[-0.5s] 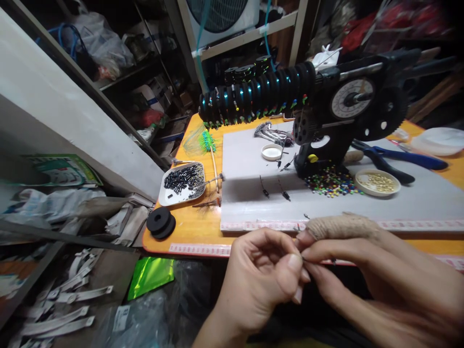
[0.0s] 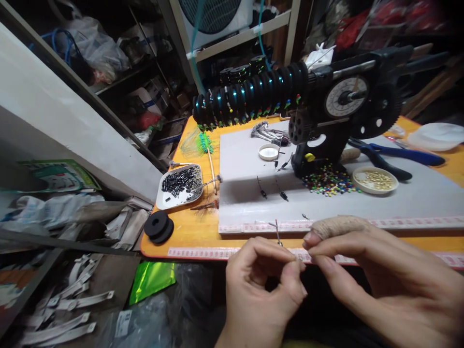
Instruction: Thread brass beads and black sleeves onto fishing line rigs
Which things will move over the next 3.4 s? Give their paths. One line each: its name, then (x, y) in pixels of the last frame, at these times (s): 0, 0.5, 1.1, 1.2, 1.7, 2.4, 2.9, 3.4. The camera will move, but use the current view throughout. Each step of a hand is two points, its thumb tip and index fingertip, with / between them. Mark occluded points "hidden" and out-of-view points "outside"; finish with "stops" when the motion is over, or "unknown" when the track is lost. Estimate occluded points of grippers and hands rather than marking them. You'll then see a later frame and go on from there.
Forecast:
fishing line rig with black sleeves: (281, 243) (286, 243) (286, 243) (284, 246) (284, 247) (292, 228) (293, 230) (302, 230)
left hand: (299, 263)/(295, 265) (302, 261)/(311, 265) (309, 267)/(301, 272) (301, 267)/(297, 270) (316, 271)/(307, 274) (285, 260)/(297, 255) (276, 256)/(288, 259) (277, 252)/(291, 257)
right hand: (304, 279)/(310, 258) (309, 265)/(309, 271) (300, 263)/(316, 292) (303, 266)/(313, 280) (314, 277)/(304, 276) (307, 260)/(306, 266) (316, 256)/(311, 257) (321, 260)/(324, 258)

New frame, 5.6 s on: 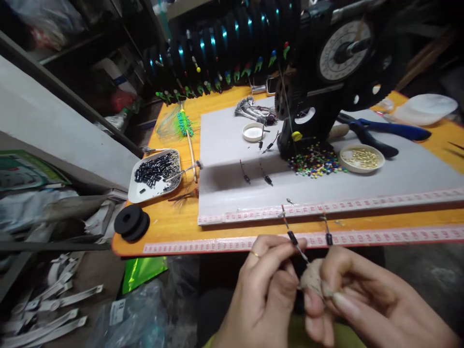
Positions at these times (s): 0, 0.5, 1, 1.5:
fishing line rig with black sleeves: (294, 240) (267, 231) (263, 245) (265, 240)
left hand: (294, 270)/(315, 251) (296, 228)/(301, 241) (285, 243)/(314, 259) (292, 241)/(323, 250)

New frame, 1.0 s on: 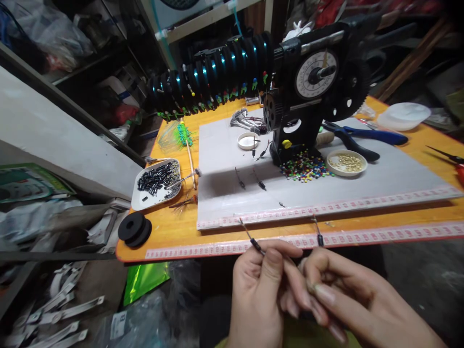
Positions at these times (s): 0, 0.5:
left hand: (273, 242)/(301, 256) (279, 240)/(306, 247)

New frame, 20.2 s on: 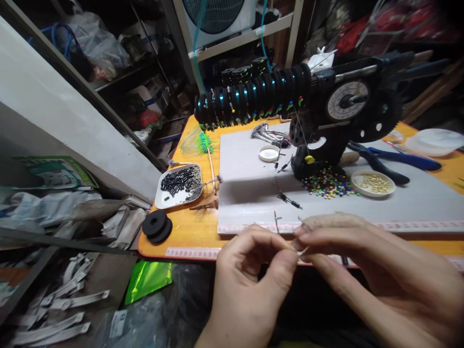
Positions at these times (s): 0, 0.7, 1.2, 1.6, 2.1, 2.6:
fishing line rig with black sleeves: (280, 235) (273, 230) (268, 230) (289, 238) (273, 237) (265, 235)
left hand: (299, 248)/(301, 263) (294, 247)/(295, 257) (285, 253)/(294, 264) (313, 244)/(289, 256) (290, 260)/(287, 261) (287, 262)/(299, 270)

